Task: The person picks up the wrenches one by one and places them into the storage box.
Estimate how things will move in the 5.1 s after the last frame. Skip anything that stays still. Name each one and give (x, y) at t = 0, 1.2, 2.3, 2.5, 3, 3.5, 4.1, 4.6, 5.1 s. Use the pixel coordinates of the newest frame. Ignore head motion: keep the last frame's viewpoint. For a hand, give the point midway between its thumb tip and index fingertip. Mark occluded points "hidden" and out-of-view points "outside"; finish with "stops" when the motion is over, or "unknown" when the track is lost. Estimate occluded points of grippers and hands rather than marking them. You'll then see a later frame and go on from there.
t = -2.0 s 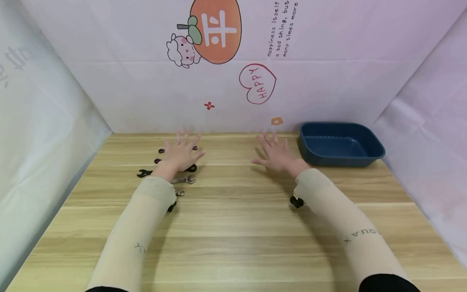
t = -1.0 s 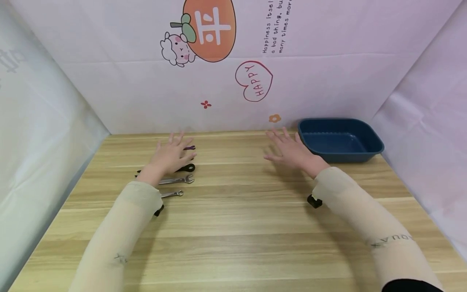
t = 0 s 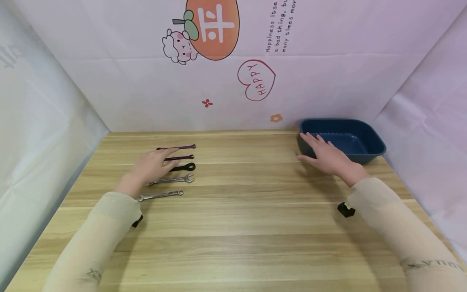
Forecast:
dark blue storage box: (342, 141) (343, 142) (339, 143) (338, 143) (334, 145) (331, 147) (326, 148) (319, 149) (313, 150)
left hand: (183, 155) (181, 166) (176, 168) stops
right hand: (303, 146) (316, 151) (311, 152) (310, 152) (305, 154) (303, 157) (297, 159) (291, 160) (285, 161)

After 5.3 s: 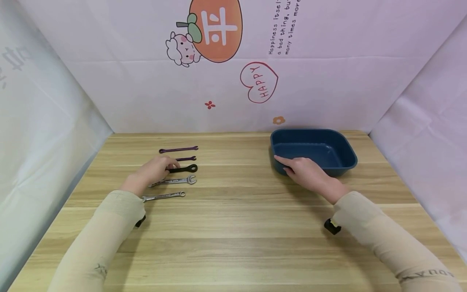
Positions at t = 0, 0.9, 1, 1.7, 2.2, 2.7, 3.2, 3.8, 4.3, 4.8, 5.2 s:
dark blue storage box: (313, 152) (301, 153) (299, 153) (292, 155) (286, 156) (282, 157) (276, 158) (270, 161) (264, 162) (261, 162) (257, 164)
right hand: (285, 164) (272, 167) (271, 167) (263, 168) (256, 170) (250, 170) (244, 172) (237, 174) (231, 175) (227, 177) (224, 179)

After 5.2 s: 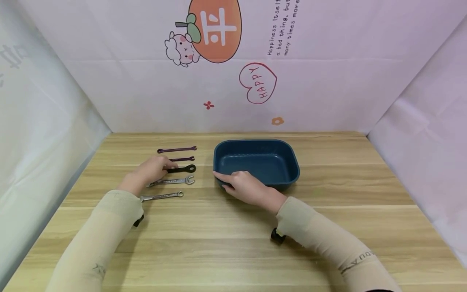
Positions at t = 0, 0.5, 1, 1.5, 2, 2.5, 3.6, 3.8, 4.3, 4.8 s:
right hand: (222, 179) (218, 181) (215, 183) (215, 183) (214, 185) (221, 188) (272, 168) (280, 167) (287, 166) (285, 167)

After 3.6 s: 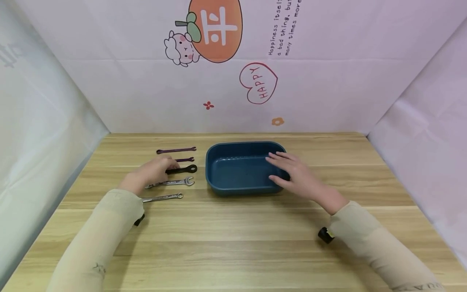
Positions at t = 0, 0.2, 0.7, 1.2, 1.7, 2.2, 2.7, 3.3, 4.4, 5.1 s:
black wrench: (167, 171) (167, 170) (165, 169) (167, 163) (174, 161) (180, 156) (189, 156) (204, 157) (227, 158) (237, 161)
left hand: (176, 171) (176, 171) (174, 171) (176, 166) (182, 161) (188, 157) (198, 158) (211, 159) (234, 159) (246, 163)
right hand: (273, 169) (281, 168) (288, 167) stops

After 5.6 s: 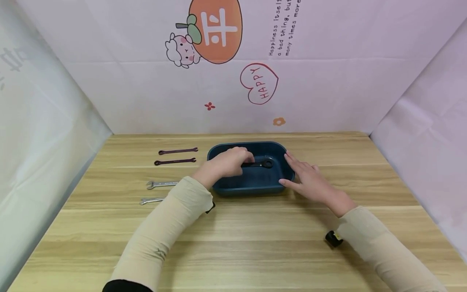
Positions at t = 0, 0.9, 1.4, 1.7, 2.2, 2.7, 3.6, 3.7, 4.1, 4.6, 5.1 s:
black wrench: (243, 165) (249, 166) (249, 170) (249, 172) (248, 175) (246, 177) (246, 180) stops
left hand: (252, 167) (258, 169) (259, 172) (259, 174) (258, 176) stops

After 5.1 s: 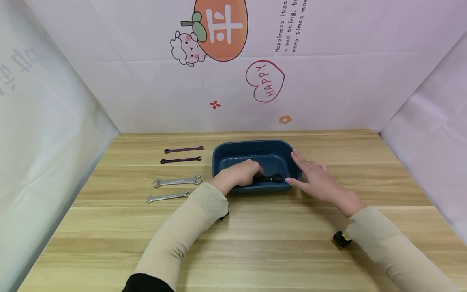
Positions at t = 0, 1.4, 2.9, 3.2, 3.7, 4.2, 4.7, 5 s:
left hand: (263, 177) (265, 172) (247, 166) (242, 166) (227, 162) (211, 164) (194, 171) (190, 175)

